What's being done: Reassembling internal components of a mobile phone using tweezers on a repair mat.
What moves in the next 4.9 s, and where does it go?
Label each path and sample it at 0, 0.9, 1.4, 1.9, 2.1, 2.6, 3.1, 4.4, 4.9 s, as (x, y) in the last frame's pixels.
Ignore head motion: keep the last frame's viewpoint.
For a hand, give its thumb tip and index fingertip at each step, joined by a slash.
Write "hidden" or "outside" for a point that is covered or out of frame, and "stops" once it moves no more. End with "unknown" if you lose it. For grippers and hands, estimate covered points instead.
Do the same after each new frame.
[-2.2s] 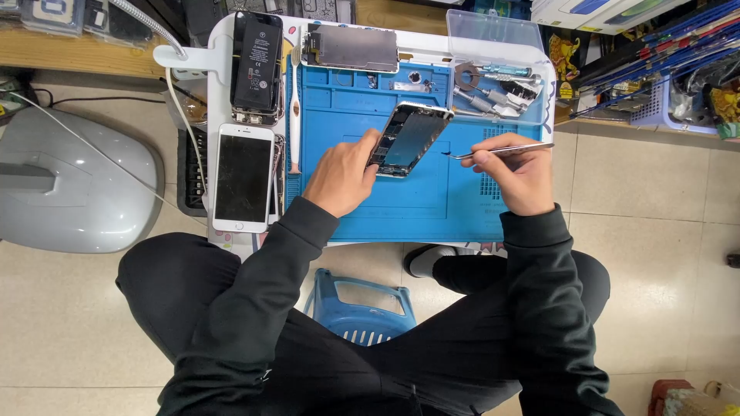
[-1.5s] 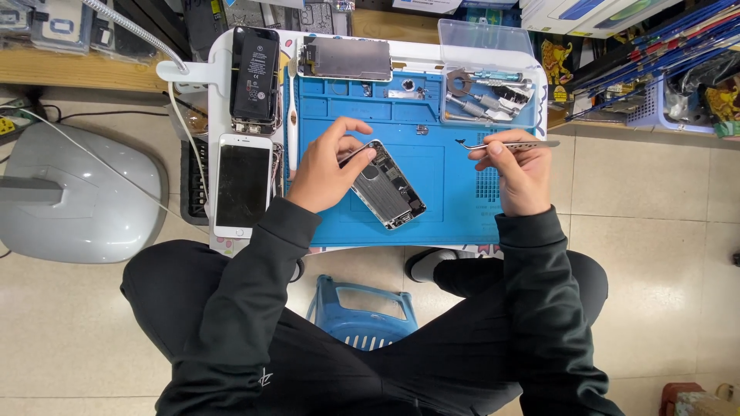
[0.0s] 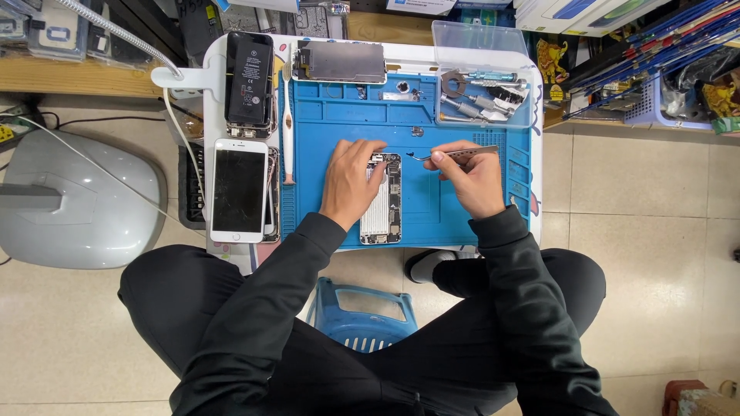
metal tweezers: (458, 153) (440, 165) (439, 167) (452, 161) (440, 172) (432, 173) (432, 174) (429, 175) (439, 139)
small black phone component: (410, 155) hidden hidden (398, 159) (397, 158) (398, 160) (399, 162) (397, 160) (407, 136)
left hand: (382, 161)/(386, 146) (396, 168)/(402, 160) (393, 173)/(400, 171) (395, 162)/(397, 153) (392, 163)/(394, 154) (390, 163)/(392, 155) (390, 164)/(393, 155) (392, 166)/(391, 152) (386, 166)/(384, 150)
right hand: (432, 155)/(430, 152) (416, 169)/(412, 167) (415, 171)/(411, 168) (422, 158)/(421, 153) (418, 164)/(415, 160) (412, 164)/(409, 161) (411, 165)/(407, 162) (412, 166)/(406, 166) (425, 136)/(422, 133)

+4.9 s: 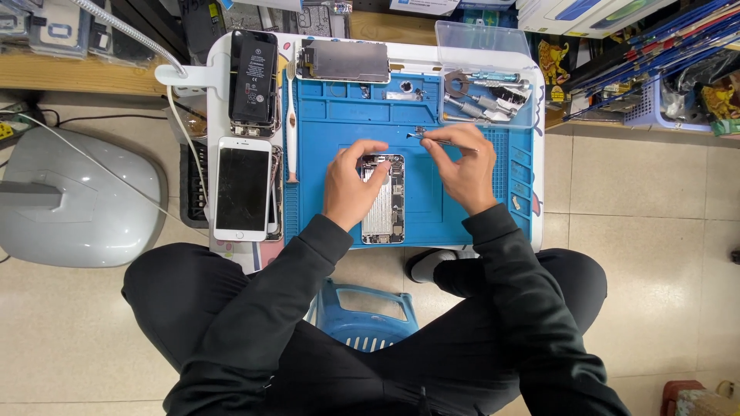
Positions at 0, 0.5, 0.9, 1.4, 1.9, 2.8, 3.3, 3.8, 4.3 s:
metal tweezers: (442, 139) (442, 119) (442, 117) (435, 119) (431, 117) (478, 172) stops
left hand: (388, 165)/(386, 149) (371, 180)/(371, 152) (371, 180)/(372, 155) (371, 180)/(372, 154) (371, 180)/(372, 154) (366, 166)/(368, 163) (375, 195)/(374, 167) (370, 252)/(385, 175) (383, 248)/(393, 173)
right hand: (428, 136)/(424, 132) (424, 126)/(421, 123) (419, 124)/(417, 121) (417, 123)/(416, 120) (417, 124)/(416, 120) (483, 169)/(475, 155) (473, 177)/(471, 159) stops

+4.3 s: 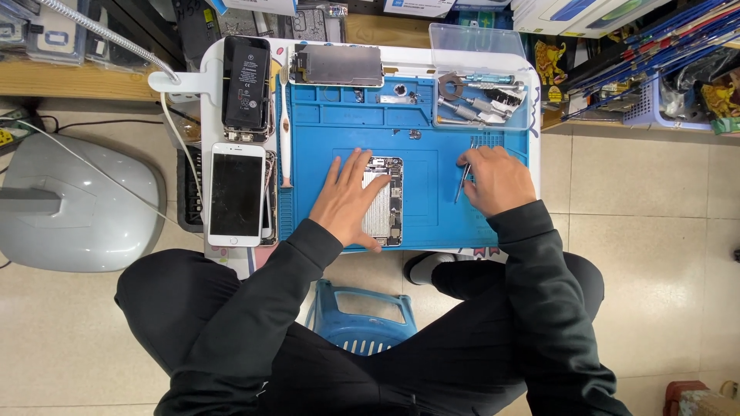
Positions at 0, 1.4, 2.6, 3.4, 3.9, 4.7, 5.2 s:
open phone chassis: (382, 202) (402, 204) stops
metal tweezers: (464, 178) (463, 158) (463, 158) (463, 158) (463, 158) (463, 158) hidden
silver precision screwdriver: (481, 106) (485, 107) (458, 154) (428, 151) (423, 154) (408, 162) (399, 160)
left hand: (380, 253)/(388, 178) (397, 221)/(394, 173) stops
right hand: (468, 182)/(465, 163) (491, 116)/(489, 110) (445, 162)/(445, 156) (411, 158)/(413, 155) (406, 160)/(410, 156) (402, 164)/(404, 152) (403, 150)/(396, 149)

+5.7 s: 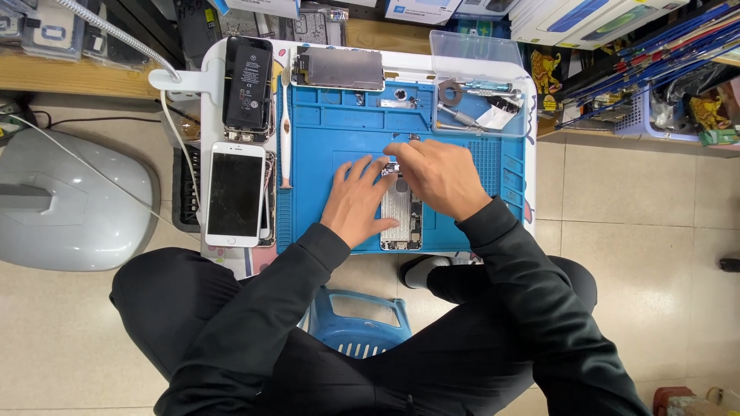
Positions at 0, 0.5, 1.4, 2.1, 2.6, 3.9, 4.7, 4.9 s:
metal tweezers: (465, 159) (465, 159) (465, 159) (465, 159) (465, 159) (465, 159) (454, 183) (457, 186)
silver precision screwdriver: (395, 164) (398, 164) (406, 165) (407, 167) (413, 166) (486, 108) stops
right hand: (401, 156)/(389, 151) (403, 162)/(401, 161) (406, 171)/(406, 163) (407, 173)/(408, 164) (416, 169)/(413, 164) (481, 111)/(481, 100) (475, 174)/(460, 160) (470, 175)/(463, 168)

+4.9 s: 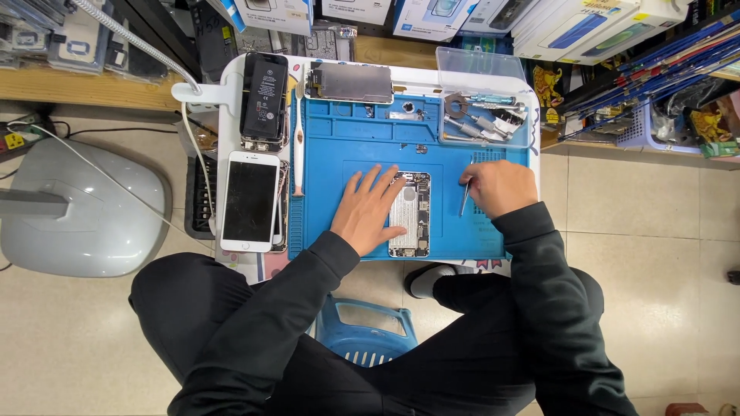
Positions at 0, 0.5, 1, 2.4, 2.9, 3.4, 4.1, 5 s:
metal tweezers: (466, 193) (469, 180) (491, 171) (436, 180) (436, 181) (437, 181) (437, 180) (443, 177)
right hand: (476, 186)/(468, 179) (472, 184)/(469, 177) (484, 178)/(482, 172) (423, 183)/(419, 178) (423, 181)/(418, 178) stops

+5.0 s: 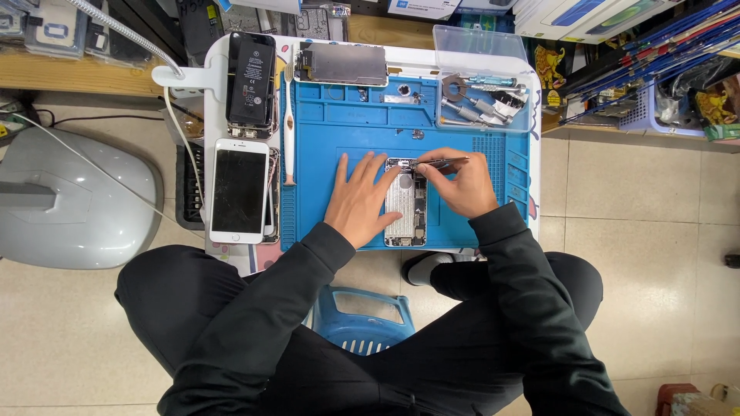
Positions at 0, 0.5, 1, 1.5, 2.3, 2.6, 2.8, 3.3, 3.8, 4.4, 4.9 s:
metal tweezers: (439, 163) (441, 164) (441, 164) (447, 165) (445, 174) (443, 177) (441, 179) (441, 179) (439, 177) (439, 144) (414, 146)
left hand: (399, 214)/(397, 169) (391, 177)/(394, 175) (391, 177)/(393, 178) (389, 173)/(390, 173) (390, 175)/(394, 173) (388, 174)/(393, 171) (388, 174)/(392, 172) (391, 173)/(393, 171) (391, 172)/(394, 168) (389, 203)/(387, 179) (386, 211)/(384, 184)
right hand: (423, 165)/(417, 161) (419, 172)/(413, 169) (416, 174)/(411, 170) (421, 170)/(416, 165) (415, 175)/(413, 174) (415, 177)/(410, 175) (413, 178)/(409, 178) (414, 175)/(410, 176) (412, 173)/(408, 173) (417, 143)/(412, 139) (396, 148)/(389, 144)

